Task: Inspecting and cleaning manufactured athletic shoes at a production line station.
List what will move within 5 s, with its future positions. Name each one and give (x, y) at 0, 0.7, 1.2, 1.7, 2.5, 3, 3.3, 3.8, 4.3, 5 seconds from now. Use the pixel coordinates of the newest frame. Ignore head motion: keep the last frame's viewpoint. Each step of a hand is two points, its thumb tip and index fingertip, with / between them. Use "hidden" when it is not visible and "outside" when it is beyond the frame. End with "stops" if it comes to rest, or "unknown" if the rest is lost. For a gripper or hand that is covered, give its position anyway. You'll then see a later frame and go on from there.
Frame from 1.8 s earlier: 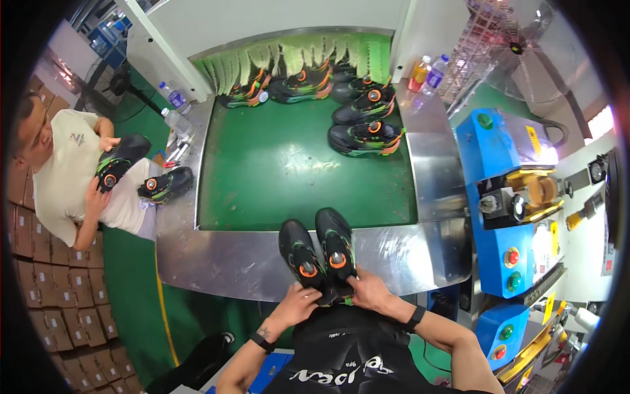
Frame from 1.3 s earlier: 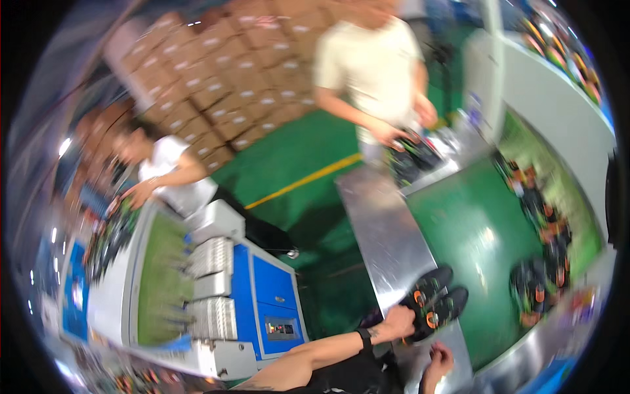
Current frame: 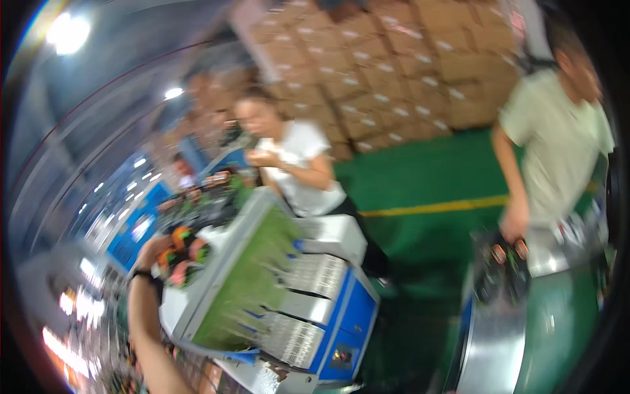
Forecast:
left hand: (171, 245)/(169, 249) outside (505, 373)/(508, 371) (503, 370)/(505, 369) outside outside outside outside outside unknown

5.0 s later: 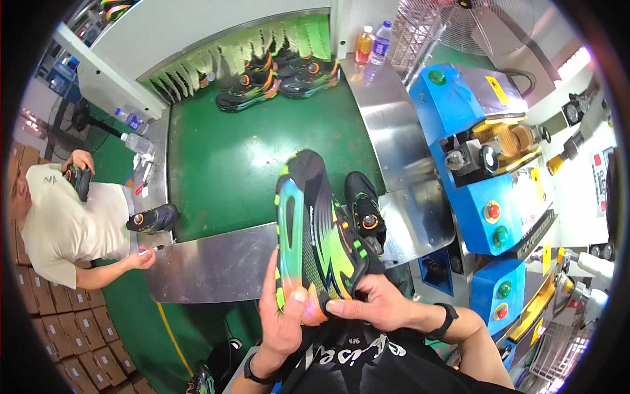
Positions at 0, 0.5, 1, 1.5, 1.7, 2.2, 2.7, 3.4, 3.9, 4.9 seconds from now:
black sneaker with green and orange trim: (317, 238) (339, 230) (339, 225) (322, 214) (339, 218) (325, 217) (321, 220) (318, 226) (311, 231) (301, 260)
left hand: (297, 294)/(272, 247) outside (278, 355)/(275, 312) (306, 298)/(275, 245) (305, 285)/(282, 248) (307, 269)/(278, 229) (295, 248)/(281, 221) (294, 265)/(261, 233) (272, 256)/(272, 224) (285, 283)/(258, 236)
right hand: (333, 308)/(318, 297) (356, 292)/(341, 282) (349, 296)/(336, 283) (327, 317)/(319, 299) (329, 303)/(323, 287) (333, 300)/(325, 277) (316, 297)/(314, 267) (317, 293)/(323, 269) (308, 298)/(324, 238) (315, 274)/(317, 229)

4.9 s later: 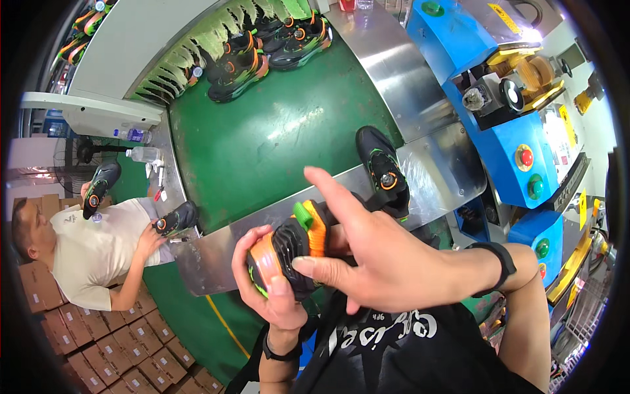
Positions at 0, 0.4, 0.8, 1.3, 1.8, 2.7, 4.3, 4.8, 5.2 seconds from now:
black sneaker with green and orange trim: (293, 251) (299, 259) (307, 257) (300, 269) (302, 261) (282, 271) (326, 215) stops
black sneaker with green and orange trim: (382, 170) (382, 170) (382, 170) (382, 170) (382, 170) (382, 170) (296, 269) (349, 317) (369, 318)
left hand: (277, 280)/(252, 229) (279, 269)/(272, 233) (283, 285)/(260, 225) (280, 296)/(261, 239) (281, 277)/(271, 230) (280, 311)/(244, 256) (256, 270)/(240, 222) (331, 352)/(319, 276) (364, 352)/(367, 285)
right hand: (306, 268)/(309, 212) (323, 277)/(306, 186) (308, 248)/(300, 171) (305, 267)/(299, 188) (306, 251)/(299, 177) (298, 299)/(267, 195) (380, 251)/(354, 207) (374, 301)/(351, 285) (376, 308)/(372, 305)

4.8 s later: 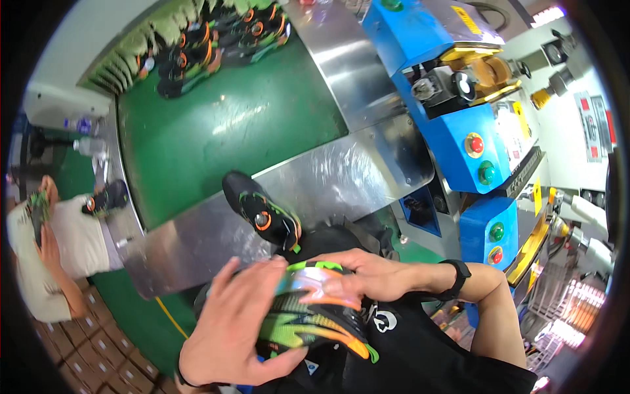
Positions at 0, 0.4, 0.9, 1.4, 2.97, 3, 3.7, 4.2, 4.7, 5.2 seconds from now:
black sneaker with green and orange trim: (300, 307) (318, 315) (326, 306) (325, 302) (339, 291) (340, 290) (297, 302) (295, 315) (261, 282) (242, 275)
left hand: (288, 350)/(263, 267) (324, 346)/(316, 275) (322, 330)/(324, 257) (325, 331)/(317, 248) (343, 319)/(248, 225) (343, 321)/(245, 226) (246, 260)/(203, 210) (272, 303)/(184, 253) (192, 235)/(130, 165) (181, 241)/(149, 164)
right hand: (326, 290)/(299, 276) (329, 298)/(324, 296) (330, 298)/(339, 298) (339, 299)/(326, 284) (339, 315)/(300, 245) (340, 316)/(299, 248) (315, 308)/(246, 228) (300, 319)/(258, 266) (241, 265)/(215, 209) (263, 259)/(205, 199)

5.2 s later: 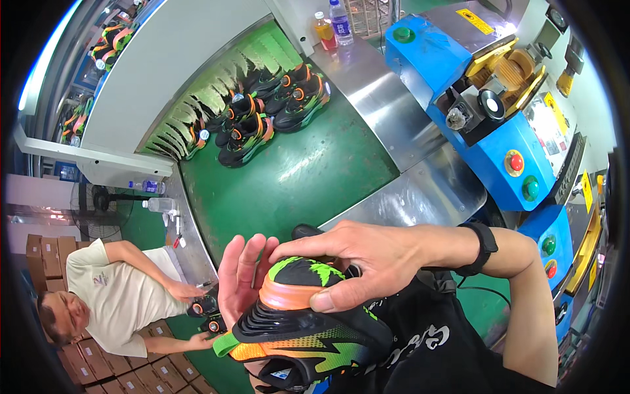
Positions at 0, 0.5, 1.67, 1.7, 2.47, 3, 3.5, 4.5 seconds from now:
black sneaker with green and orange trim: (307, 232) (307, 232) (307, 232) (307, 232) (307, 232) (307, 232) (329, 255) (309, 292)
black sneaker with green and orange trim: (305, 320) (310, 314) (416, 256) (417, 256) (394, 263) (410, 230) (367, 235) (327, 255)
left hand: (263, 299)/(231, 239) (287, 291)/(259, 228) (414, 269)/(401, 227) (415, 270)/(402, 228) (396, 269)/(376, 218) (364, 294)/(343, 265) (361, 287)/(353, 279) (354, 309)/(339, 303)
right hand: (319, 311)/(278, 266) (318, 293)/(293, 258) (441, 254)/(424, 219) (442, 253)/(426, 218) (413, 238)/(403, 223) (448, 264)/(432, 191) (384, 270)/(393, 253) (349, 282)/(351, 254)

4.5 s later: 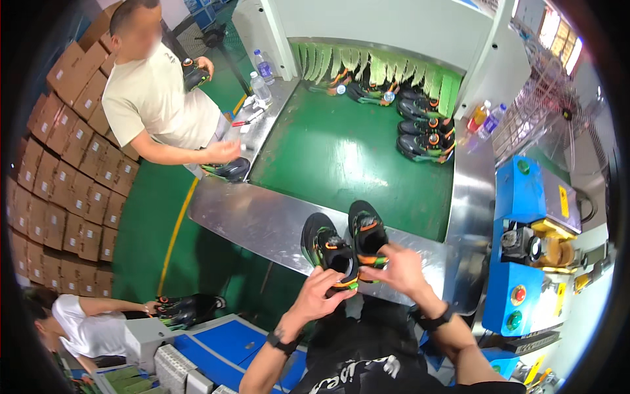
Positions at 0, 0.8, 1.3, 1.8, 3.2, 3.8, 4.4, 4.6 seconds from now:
black sneaker with green and orange trim: (328, 251) (327, 242) (132, 368) hidden hidden hidden hidden hidden
black sneaker with green and orange trim: (368, 238) (358, 234) (149, 357) hidden hidden hidden hidden hidden
left hand: (346, 293)/(342, 279) (346, 265)/(339, 268) outside unknown
right hand: (365, 270)/(382, 253) (351, 274)/(347, 261) (315, 262)/(307, 258) (278, 313)/(275, 314) (337, 267)/(331, 257) (378, 287)/(379, 280) (389, 364)/(347, 326) (393, 311)/(380, 270)

